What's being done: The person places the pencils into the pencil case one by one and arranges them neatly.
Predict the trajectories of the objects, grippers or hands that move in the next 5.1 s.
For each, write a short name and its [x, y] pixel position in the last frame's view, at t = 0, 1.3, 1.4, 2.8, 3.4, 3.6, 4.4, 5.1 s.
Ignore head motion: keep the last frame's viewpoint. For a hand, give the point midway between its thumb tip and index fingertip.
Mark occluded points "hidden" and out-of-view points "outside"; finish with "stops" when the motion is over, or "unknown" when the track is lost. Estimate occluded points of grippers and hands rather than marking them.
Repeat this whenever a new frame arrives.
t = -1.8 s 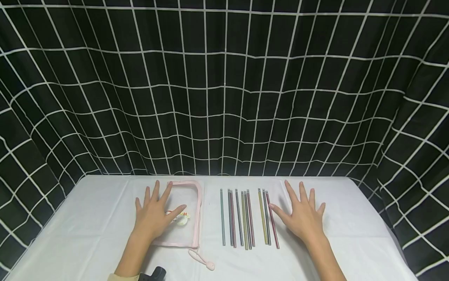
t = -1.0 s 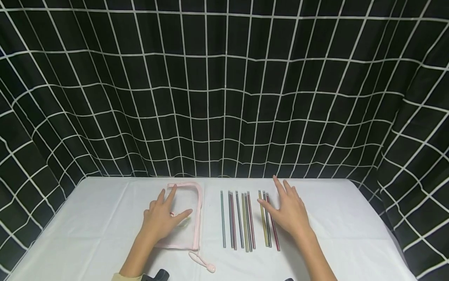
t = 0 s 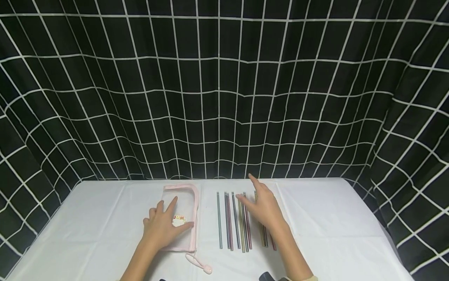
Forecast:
clear mesh pencil case with pink zipper: [176, 218] [178, 219] [178, 219] [180, 217] [182, 215] [182, 215] [184, 214] [187, 211]
left hand: [198, 203] [203, 218] [203, 218] [205, 218] [205, 214] [205, 214] [205, 212] [208, 208]
right hand: [252, 180] [227, 191] [226, 192] [223, 200] [224, 200] [224, 200] [227, 198] [228, 192]

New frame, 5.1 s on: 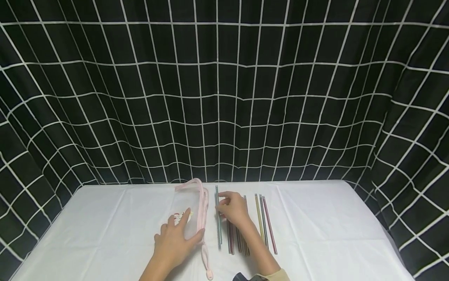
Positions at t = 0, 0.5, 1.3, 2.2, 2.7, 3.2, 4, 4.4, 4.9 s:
teal pencil: [218, 218] [213, 213] [207, 210] [201, 212] [199, 214] [183, 209] stops
right hand: [228, 195] [226, 191] [222, 187] [215, 192] [213, 194] [218, 193] [227, 192] [231, 191] [234, 194]

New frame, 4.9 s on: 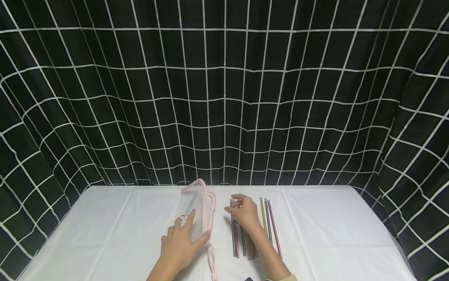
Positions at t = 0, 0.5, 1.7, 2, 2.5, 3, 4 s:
blue-gray pencil: [233, 228] [233, 228] [224, 229] [223, 228] [223, 229] [224, 228] [224, 222]
right hand: [238, 197] [237, 199] [230, 206] [230, 207] [231, 207] [233, 207] [234, 201]

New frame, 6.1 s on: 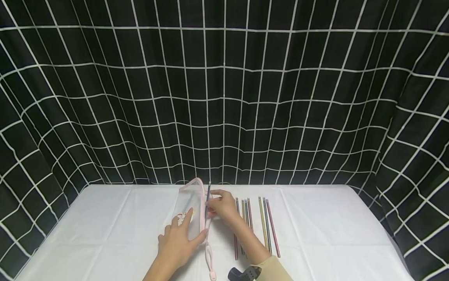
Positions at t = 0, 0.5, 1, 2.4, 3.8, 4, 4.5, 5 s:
blue-gray pencil: [206, 212] [199, 216] [189, 208] [189, 208] hidden hidden hidden hidden
pink pencil: [236, 238] [236, 238] [236, 238] [236, 238] [231, 234] [230, 234] stops
right hand: [221, 193] [215, 196] [216, 198] [237, 196] [239, 201] [238, 201] [235, 205] [233, 208]

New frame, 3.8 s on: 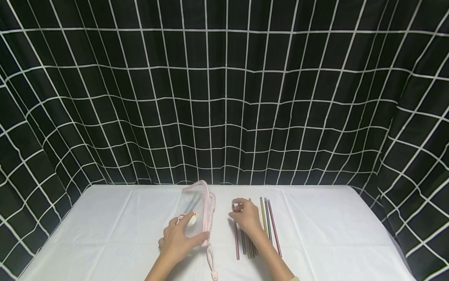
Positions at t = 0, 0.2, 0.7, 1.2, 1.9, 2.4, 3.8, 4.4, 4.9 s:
pink pencil: [235, 230] [234, 230] [232, 230] [231, 231] [231, 231] [230, 232] [226, 224] [222, 219] [216, 217]
right hand: [241, 201] [240, 201] [236, 205] [234, 209] [236, 209] [236, 209] [236, 200] [233, 196] [227, 195]

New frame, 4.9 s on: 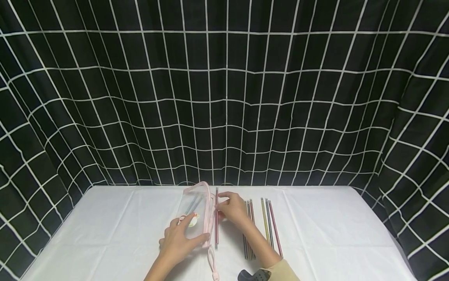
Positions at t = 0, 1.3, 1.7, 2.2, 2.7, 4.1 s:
pink pencil: [217, 218] [209, 217] [203, 218] [194, 211] [194, 211] hidden
right hand: [228, 195] [223, 196] [221, 198] [222, 198] [226, 199] [244, 197]

